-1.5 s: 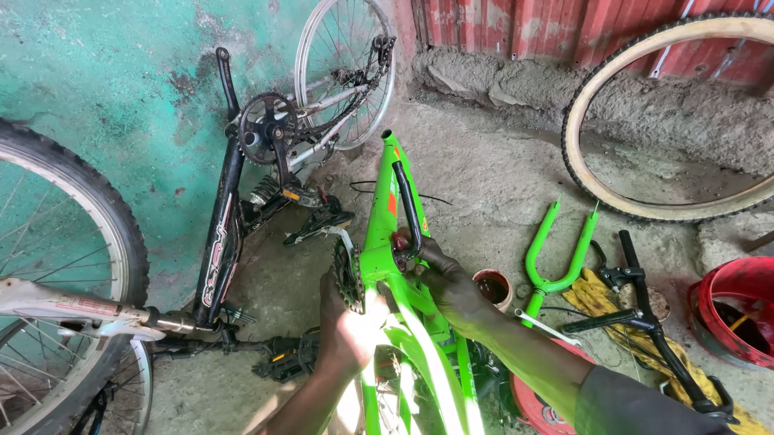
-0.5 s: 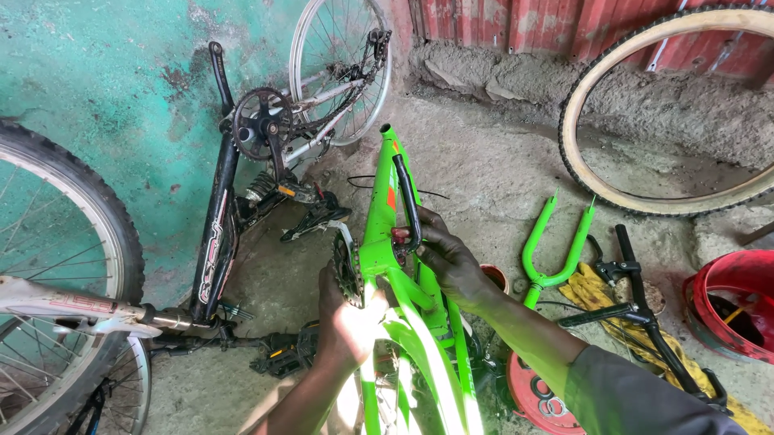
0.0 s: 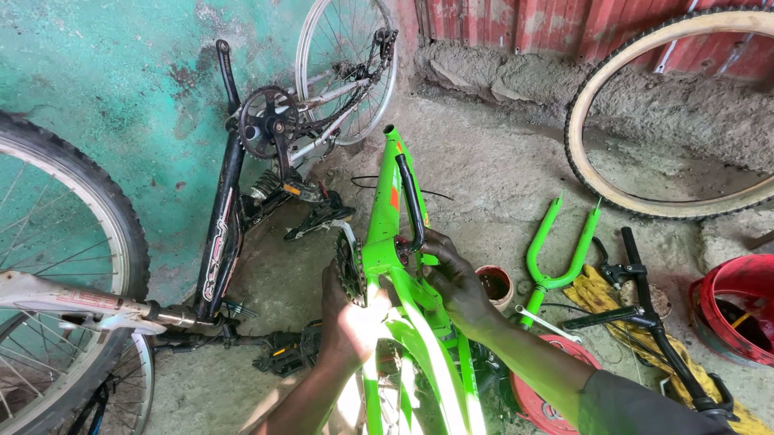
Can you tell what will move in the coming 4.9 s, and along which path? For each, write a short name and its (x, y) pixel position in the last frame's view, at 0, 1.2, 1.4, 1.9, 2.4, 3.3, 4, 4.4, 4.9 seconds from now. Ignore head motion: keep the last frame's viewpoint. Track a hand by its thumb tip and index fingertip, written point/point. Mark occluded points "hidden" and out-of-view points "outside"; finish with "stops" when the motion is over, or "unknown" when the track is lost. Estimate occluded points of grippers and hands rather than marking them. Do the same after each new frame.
left hand: (380, 297)/(357, 256) (378, 298)/(361, 265) (376, 300)/(354, 264) (375, 300)/(355, 267) (378, 300)/(353, 262) (373, 292)/(344, 263) (376, 299)/(355, 261) (374, 293)/(332, 260) (376, 286)/(352, 252)
right hand: (418, 274)/(409, 253) (390, 275)/(390, 243) (395, 300)/(390, 247) (415, 288)/(399, 246) (409, 272)/(396, 246) (410, 297)/(398, 260) (405, 285)/(396, 232) (412, 300)/(390, 261) (402, 357)/(402, 288)

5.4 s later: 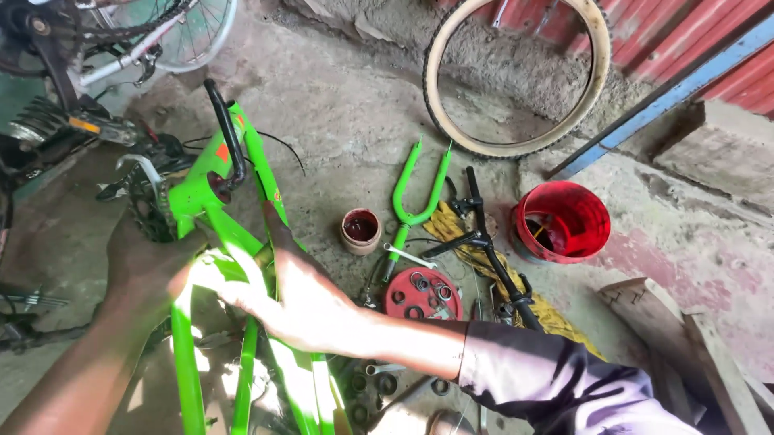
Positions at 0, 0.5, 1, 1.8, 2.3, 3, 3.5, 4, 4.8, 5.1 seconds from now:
green bicycle frame with crank: (224, 236) (251, 275) (276, 293) (275, 246) (260, 247) (270, 273) (272, 300) (241, 281) (228, 314) (223, 313)
yellow rag: (496, 275) (496, 275) (551, 354) (484, 338) (498, 358) outside hidden hidden hidden hidden
small metal bearing ring: hidden hidden hidden hidden hidden hidden hidden hidden (387, 191) (274, 147)
left hand: (204, 241)/(182, 208) (237, 230)/(225, 182) (303, 212)/(299, 176) (255, 233)/(224, 191) (236, 256)/(236, 248) (257, 251)/(212, 209) (249, 289)/(211, 237) (200, 295)/(177, 250) (210, 337)/(167, 274) (211, 332)/(171, 272)
right hand: (234, 296)/(269, 207) (449, 278)/(436, 260) (577, 414)/(592, 398) (526, 249)/(531, 254) (518, 263)/(516, 254) (500, 262)/(517, 258) (479, 316)/(479, 304) (458, 267)/(464, 266) (390, 188)/(393, 199) (280, 140)/(293, 141)

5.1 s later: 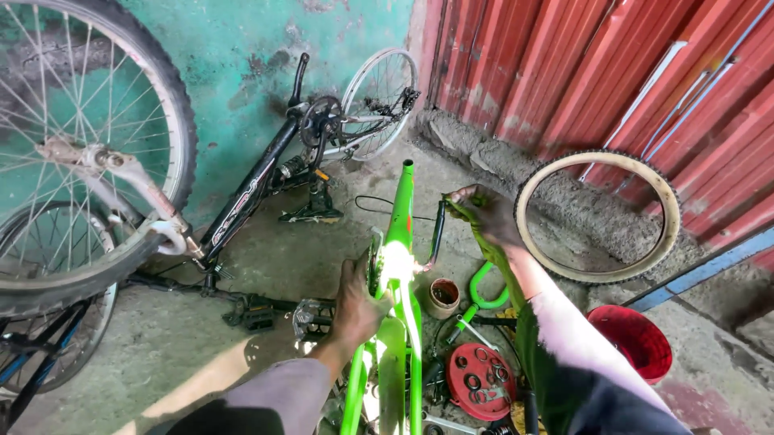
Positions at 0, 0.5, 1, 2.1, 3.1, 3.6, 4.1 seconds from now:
small metal bearing ring: (449, 198) (434, 227) (425, 252) (418, 250) stops
left hand: (388, 292)/(374, 252) (388, 289)/(371, 245) (386, 286)/(371, 240) (380, 281)/(371, 247) (378, 281)/(369, 240) (382, 284)/(366, 247) (378, 266)/(359, 252)
right hand: (455, 195)/(459, 197) (442, 231)/(446, 226) (444, 271)/(450, 269) (419, 260)/(424, 252) (423, 250)/(426, 259) (422, 262)/(423, 264) (423, 262)/(422, 269)

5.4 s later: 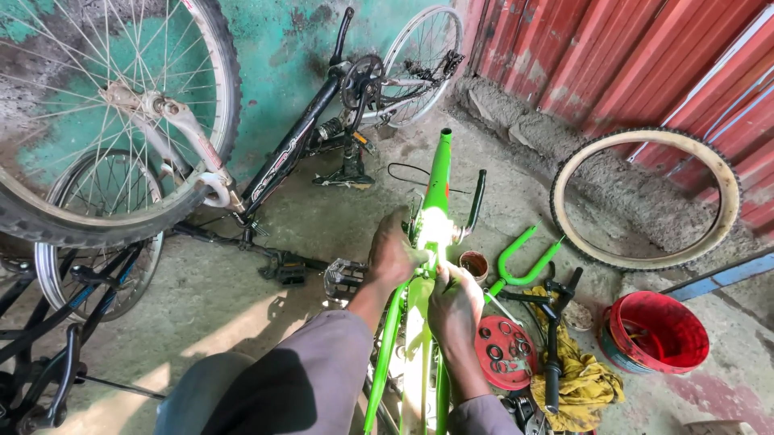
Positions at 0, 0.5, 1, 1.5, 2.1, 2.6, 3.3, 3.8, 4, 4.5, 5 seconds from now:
right hand: (444, 267)/(436, 272) (449, 270)/(442, 264) (446, 269)/(438, 266) (454, 262)/(441, 271) (456, 232)/(466, 259) (451, 238)/(462, 260) (466, 243)/(469, 237) (461, 235)/(458, 239) (456, 238)/(461, 235) (458, 253)/(470, 245) (457, 256)/(459, 241)

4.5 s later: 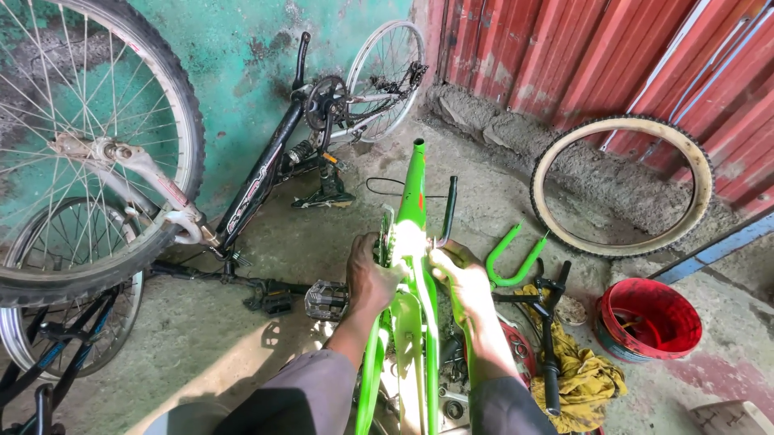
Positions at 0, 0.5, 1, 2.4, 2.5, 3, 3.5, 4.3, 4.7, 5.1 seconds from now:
right hand: (437, 262)/(449, 253) (435, 266)/(435, 251) (436, 259)/(444, 237) (435, 251)/(441, 246) (435, 245)/(439, 246) (445, 245)/(443, 249) (435, 255)/(434, 242) (431, 256)/(429, 241) (431, 247)/(438, 228) (431, 255)/(431, 242)

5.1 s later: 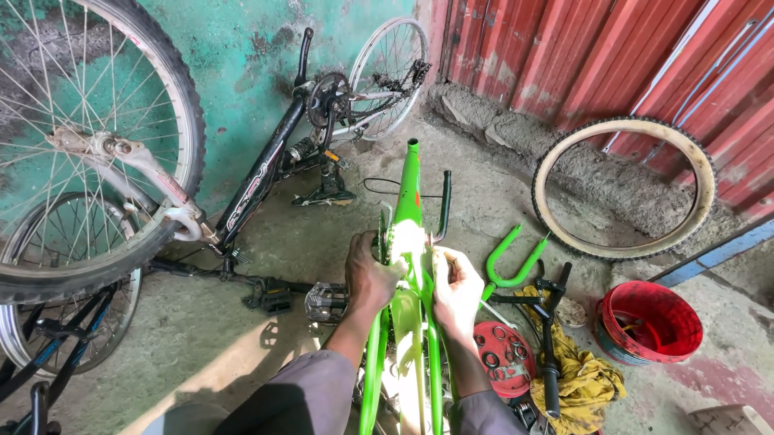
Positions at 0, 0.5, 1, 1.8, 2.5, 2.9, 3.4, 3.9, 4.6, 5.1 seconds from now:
right hand: (434, 258)/(434, 245) (432, 262)/(431, 245) (430, 255)/(441, 232) (418, 269)/(432, 276) (415, 254)/(437, 232) (411, 254)/(428, 239) (412, 243)/(434, 227) (409, 240)/(431, 238) (414, 256)/(434, 253) (415, 256)/(430, 253)

